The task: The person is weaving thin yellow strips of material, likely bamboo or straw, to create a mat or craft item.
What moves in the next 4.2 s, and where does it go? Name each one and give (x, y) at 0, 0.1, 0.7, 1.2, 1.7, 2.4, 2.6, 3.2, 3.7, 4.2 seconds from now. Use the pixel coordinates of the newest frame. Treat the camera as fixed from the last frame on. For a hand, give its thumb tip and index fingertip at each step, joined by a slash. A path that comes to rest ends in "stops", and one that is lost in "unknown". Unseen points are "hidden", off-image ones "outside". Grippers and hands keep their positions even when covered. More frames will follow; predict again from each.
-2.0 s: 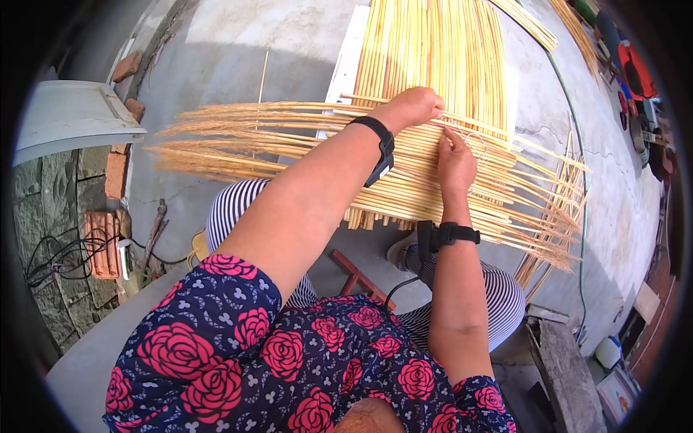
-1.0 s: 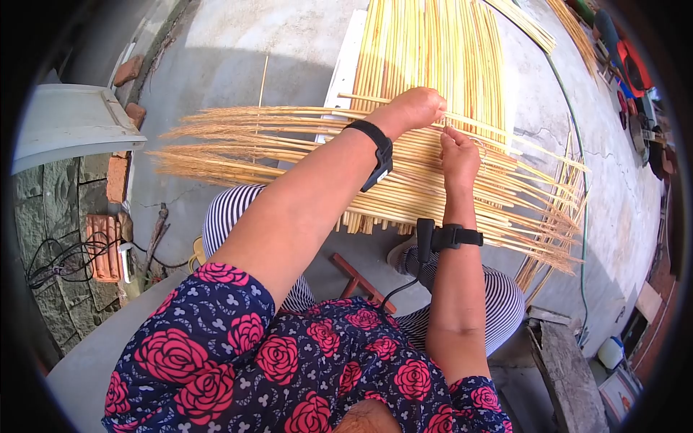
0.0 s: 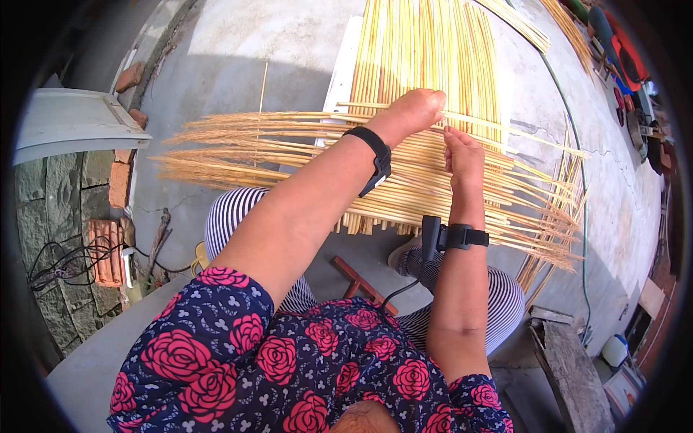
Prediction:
pair of long yellow stalks: (457, 116) (457, 117) (459, 114) (462, 118) (473, 105) (476, 96) (480, 97) (494, 116) (516, 118) (476, 133)
needle with white thread: (446, 126) (446, 125) (446, 124) (449, 123) (454, 116) (461, 112) (465, 113) (474, 119) (482, 115) (487, 112)
left hand: (441, 116)/(437, 109) (442, 115)/(438, 108) (443, 112)/(438, 107) (443, 111)/(438, 110) (448, 104)/(445, 103) (454, 103)/(458, 113) (459, 103)/(461, 113) (473, 114)/(465, 124) (481, 102)/(467, 98) (478, 123)/(468, 119)
right hand: (446, 132)/(443, 130) (447, 132)/(443, 129) (447, 132)/(444, 128) (449, 132)/(447, 128) (455, 128)/(457, 120) (463, 123)/(462, 118) (464, 125)/(464, 119) (474, 120)/(470, 122) (526, 116)/(526, 126) (489, 108)/(495, 112)

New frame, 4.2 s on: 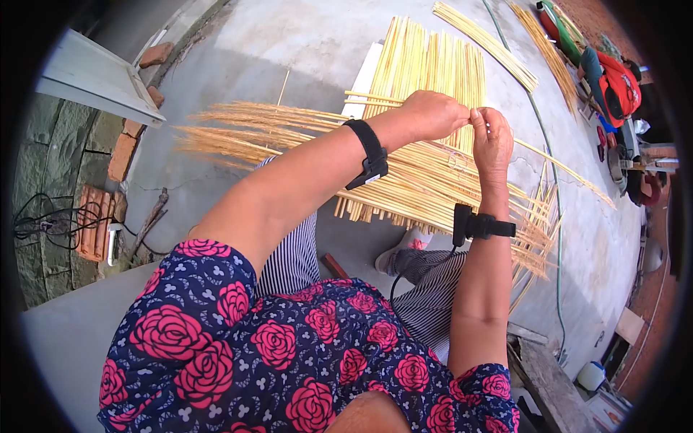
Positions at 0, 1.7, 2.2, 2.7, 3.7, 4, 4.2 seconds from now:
pair of long yellow stalks: (466, 118) hidden (447, 143) stops
needle with white thread: (472, 117) hidden (558, 97) (550, 96) (533, 94) (586, 151) (512, 173)

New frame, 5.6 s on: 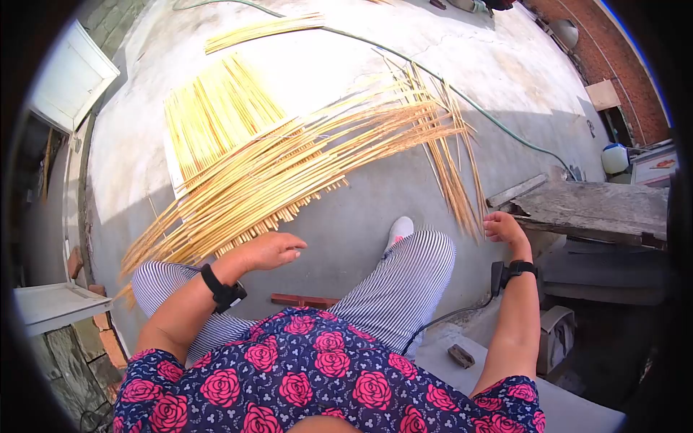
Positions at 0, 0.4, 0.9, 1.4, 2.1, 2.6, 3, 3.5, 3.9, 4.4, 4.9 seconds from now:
bundle of tasseled stalks: (442, 152) (442, 152) (442, 152) (442, 152) (442, 152) (442, 152) (442, 152) (419, 141) (419, 152) (391, 140) (404, 143)
left hand: (295, 257)/(302, 248) (346, 245)/(346, 242) (374, 219)/(373, 216) (385, 185)/(382, 178) (394, 177)/(391, 163) (393, 175)/(389, 164) (392, 175)/(387, 166) (391, 175)/(385, 167) (391, 174)/(385, 165) (392, 178)/(390, 165) (360, 207)/(355, 207)
right hand: (485, 223)/(485, 222) (465, 197)/(467, 192) (436, 190)/(438, 187) (436, 173)/(439, 167) (454, 153)/(464, 154) (444, 127)/(453, 117) (439, 115)/(449, 107) (440, 146)/(442, 137) (428, 170)/(436, 159) (411, 175)/(418, 162) (422, 167)/(430, 161)

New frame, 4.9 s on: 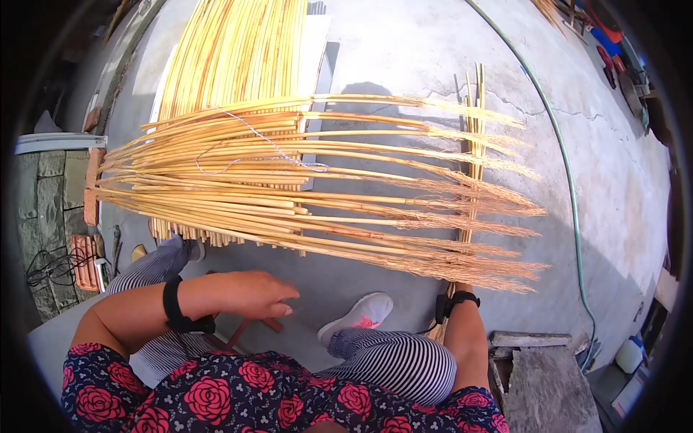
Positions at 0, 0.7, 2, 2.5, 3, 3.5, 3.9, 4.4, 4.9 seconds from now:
bundle of tasseled stalks: (470, 211) (582, 260) (23, 206) (34, 211) (25, 227) (41, 245) (44, 247) (41, 245) (44, 265)
single thin tasseled stalk: hidden hidden hidden hidden hidden (59, 247) (59, 244) (52, 217) (48, 241)
left hand: (289, 312)/(296, 295) (155, 228)/(183, 229) unknown
right hand: (463, 259)/(479, 257) (566, 289)/(570, 297) (29, 193)/(23, 184) (28, 200)/(26, 197) (24, 218)/(29, 211) (33, 219)/(46, 219) (45, 219)/(55, 224) (32, 242)/(27, 238) (45, 232)/(45, 222)

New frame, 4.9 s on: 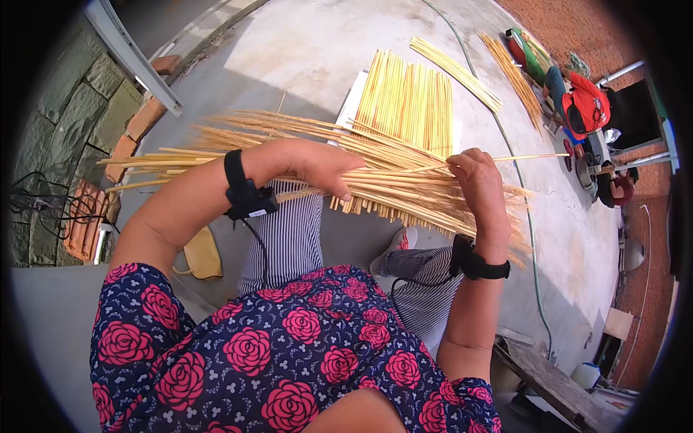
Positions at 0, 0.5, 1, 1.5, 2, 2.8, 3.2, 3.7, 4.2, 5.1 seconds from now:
bundle of tasseled stalks: (352, 178) (330, 155) (293, 51) (335, 21) (248, 110) (244, 139) (253, 130) (281, 121) (290, 124) (184, 206)
single thin tasseled stalk: (428, 169) (524, 171) (524, 163) (315, 80) (254, 108) hidden hidden hidden hidden hidden
left hand: (347, 202)/(359, 180) (294, 179)/(313, 161) (292, 66)/(296, 63) (330, 50)/(339, 30) (245, 142)/(249, 117) (245, 171)/(237, 154) (251, 159)/(232, 146) (268, 180)/(242, 154) (274, 183)/(263, 171) (185, 210)/(180, 213)
right hand: (455, 168)/(454, 161) (563, 190)/(564, 186) (643, 151)/(638, 158) (381, 9)/(378, 5) (235, 141)/(252, 123) (255, 165)/(264, 150) (238, 170)/(248, 129) (224, 149)/(229, 128) (235, 156)/(238, 140) (500, 228)/(496, 219)

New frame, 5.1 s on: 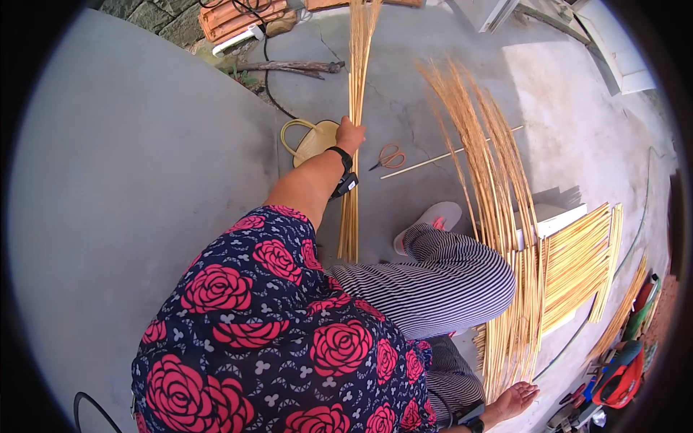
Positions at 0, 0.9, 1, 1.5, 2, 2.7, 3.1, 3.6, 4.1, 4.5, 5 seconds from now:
bundle of tasseled stalks: (354, 119) (360, 139) stops
single bare yellow stalk: (452, 154) (456, 165) (459, 171) (469, 152) (376, 135) (351, 155) (341, 119) (633, 288) (606, 324) (624, 302) (615, 289)
single yellow stalk: hidden hidden hidden hidden hidden (353, 171) (345, 137) (615, 363) (595, 339) (612, 314) (607, 307)
left hand: (360, 128)/(353, 124) (418, 182)/(420, 178) (417, 181)/(419, 178) (418, 176)/(419, 171) (380, 161)/(376, 165) (366, 198)/(364, 200) (364, 177)/(361, 179) (626, 360)/(625, 355) (569, 380)/(569, 375) (554, 386)/(553, 384) (613, 329)/(611, 325)
right hand: (536, 395)/(541, 387) (528, 418)/(529, 412) (527, 420)/(529, 413) (529, 419)/(532, 410) (526, 416)/(532, 402) (527, 417)/(532, 404) (532, 415)/(538, 403) (540, 409)/(542, 391) (544, 409)/(546, 390) (537, 400)/(536, 388) (519, 412)/(524, 403)

